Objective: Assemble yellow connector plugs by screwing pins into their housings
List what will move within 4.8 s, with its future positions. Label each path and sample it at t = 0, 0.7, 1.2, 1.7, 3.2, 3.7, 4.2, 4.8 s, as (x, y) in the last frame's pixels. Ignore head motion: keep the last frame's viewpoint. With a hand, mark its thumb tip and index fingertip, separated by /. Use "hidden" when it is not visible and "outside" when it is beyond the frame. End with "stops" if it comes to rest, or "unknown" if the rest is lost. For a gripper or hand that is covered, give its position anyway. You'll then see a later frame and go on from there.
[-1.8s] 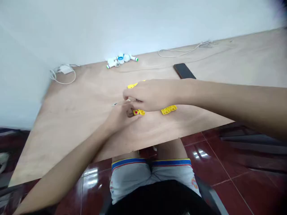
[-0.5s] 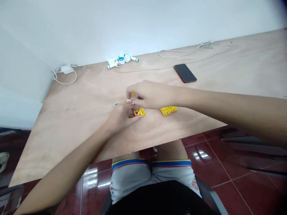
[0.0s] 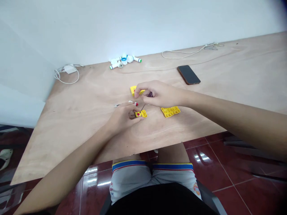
purple-handled screwdriver: (148, 99) (150, 96) (162, 79) (147, 111) (155, 97) (163, 79) (147, 91) (145, 91)
left hand: (143, 117)/(140, 114) (141, 118)/(139, 107) (137, 110)/(139, 109) (140, 106)/(142, 111) unknown
right hand: (144, 101)/(138, 101) (146, 94)/(144, 93) (154, 76)/(159, 87) (145, 121)/(144, 112) (152, 100)/(152, 103) (156, 81)/(156, 91) (148, 83)/(151, 101) (147, 79)/(148, 99)

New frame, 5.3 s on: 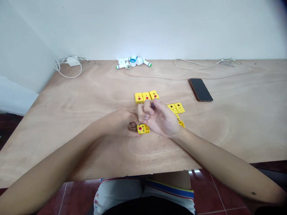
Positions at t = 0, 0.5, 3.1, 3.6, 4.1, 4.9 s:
purple-handled screwdriver: (153, 107) (147, 117) (141, 121) (142, 118) (146, 116) (150, 118)
right hand: (158, 94)/(154, 115) (143, 115)/(145, 120) (136, 117)/(138, 119) (134, 117)/(137, 117) (141, 118)/(133, 113) (147, 116)/(139, 110)

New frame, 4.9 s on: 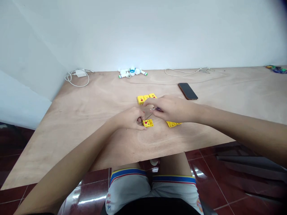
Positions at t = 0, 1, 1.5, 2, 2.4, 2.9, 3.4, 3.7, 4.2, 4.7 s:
purple-handled screwdriver: (154, 112) (163, 105) (160, 104) (165, 82) (167, 86) (167, 88) (158, 106) (156, 110) (153, 113) (153, 111)
left hand: (146, 129)/(138, 124) (147, 114)/(143, 110) (146, 114)/(140, 109) (146, 112)/(145, 111) (152, 109)/(156, 112) (140, 110)/(142, 112) (147, 129)/(146, 120) (148, 129)/(150, 121) (148, 129)/(151, 122) (149, 129)/(151, 119)
right hand: (152, 111)/(145, 108) (160, 104)/(161, 106) (158, 103)/(159, 104) (163, 77)/(164, 82) (166, 84)/(163, 87) (167, 85)/(163, 89) (156, 97)/(157, 103) (154, 103)/(156, 110) (150, 108)/(152, 113) (153, 101)/(152, 111)

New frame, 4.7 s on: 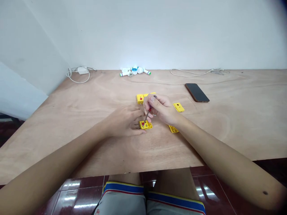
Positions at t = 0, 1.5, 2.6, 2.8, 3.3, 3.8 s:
purple-handled screwdriver: (149, 110) (150, 110) (146, 109) (144, 111) stops
left hand: (146, 132)/(149, 121) (144, 128)/(149, 122) (143, 128)/(141, 123) (143, 127)/(137, 126) (144, 128)/(140, 125) (143, 129)/(140, 126)
right hand: (149, 97)/(148, 110) (147, 101)/(148, 112) (137, 121)/(162, 113) (139, 120)/(153, 109) (141, 115)/(155, 118) (142, 117)/(154, 119)

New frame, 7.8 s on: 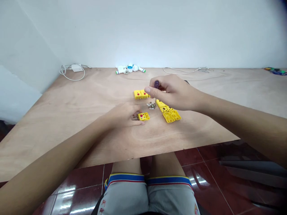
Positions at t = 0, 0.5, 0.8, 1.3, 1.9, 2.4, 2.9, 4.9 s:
purple-handled screwdriver: (156, 87) (147, 117) (146, 117) (158, 98) (158, 101) (155, 86) (147, 110) (151, 95)
left hand: (144, 123)/(137, 117) (143, 123)/(136, 118) (141, 121)/(133, 118) (141, 123)/(131, 118) (139, 122)/(132, 118) (134, 118)/(134, 119) (140, 124)/(138, 116) unknown
right hand: (145, 90)/(156, 97) (141, 121)/(144, 120) (142, 119)/(141, 120) (152, 102)/(153, 103) (153, 105)/(152, 107) (145, 91)/(154, 96) (144, 120)/(141, 115) (149, 85)/(154, 103)

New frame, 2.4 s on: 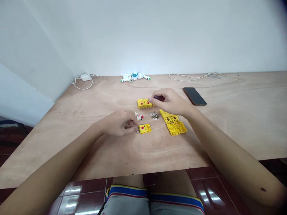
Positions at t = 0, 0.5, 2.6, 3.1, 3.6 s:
purple-handled screwdriver: (158, 98) (149, 121) (152, 109) (149, 120) (150, 118)
left hand: (136, 130)/(136, 131) (142, 136)/(140, 128) unknown
right hand: (147, 103)/(157, 108) (146, 133)/(143, 126) (150, 100)/(156, 117) (146, 116)/(142, 122) (148, 113)/(144, 117)

